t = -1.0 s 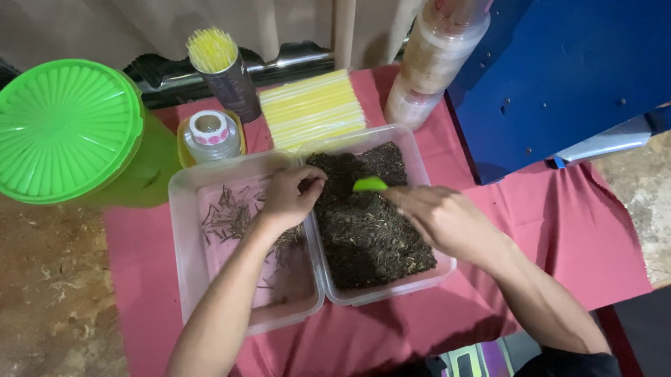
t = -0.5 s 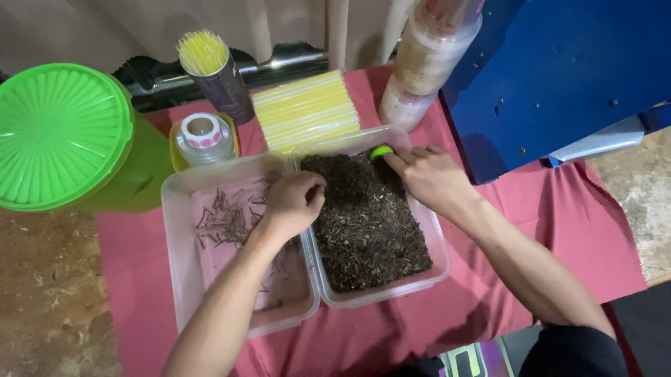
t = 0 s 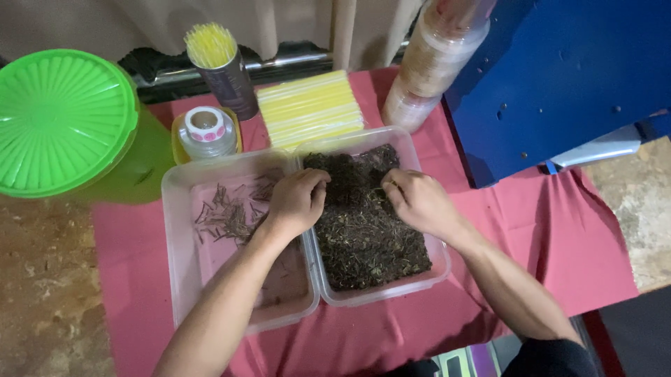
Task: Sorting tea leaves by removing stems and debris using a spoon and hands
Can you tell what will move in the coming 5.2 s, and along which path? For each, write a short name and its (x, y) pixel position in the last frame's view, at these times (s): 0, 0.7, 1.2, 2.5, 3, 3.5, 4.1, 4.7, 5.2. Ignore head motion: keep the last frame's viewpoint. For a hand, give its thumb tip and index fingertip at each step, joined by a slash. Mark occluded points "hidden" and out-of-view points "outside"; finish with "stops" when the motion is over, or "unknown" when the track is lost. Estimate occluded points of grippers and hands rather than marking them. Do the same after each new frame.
small green plastic spoon: (381, 157) (373, 168) (351, 189) (382, 160) (377, 156) (395, 158) (391, 144) (384, 148) (384, 150)
left hand: (323, 181)/(330, 178) (320, 181)/(331, 177) (323, 181)/(331, 179) (338, 187)/(333, 179) (337, 183)/(332, 180) (327, 188)/(327, 189) (334, 181)/(324, 189) (331, 173)/(322, 189) (330, 171)/(320, 186)
right hand: (384, 186)/(387, 191) (389, 171)/(388, 164) (356, 180)/(357, 174) (399, 157)/(391, 150) (393, 156)/(386, 149) (406, 156)/(405, 153) (402, 148)/(402, 146) (392, 171)/(384, 165) (399, 174)/(391, 167)

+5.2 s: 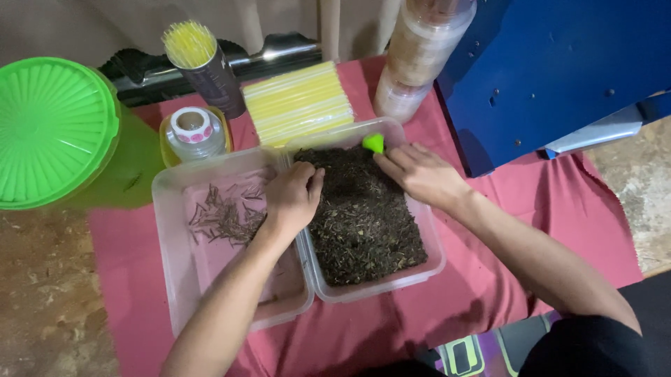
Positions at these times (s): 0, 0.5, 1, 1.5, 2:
small green plastic spoon: (374, 143) (378, 164) (382, 186) (364, 158) (350, 197)
right hand: (391, 168)/(383, 161) (394, 207)/(401, 209) (379, 184)/(380, 196) (353, 160)/(359, 161) (351, 187)/(349, 185)

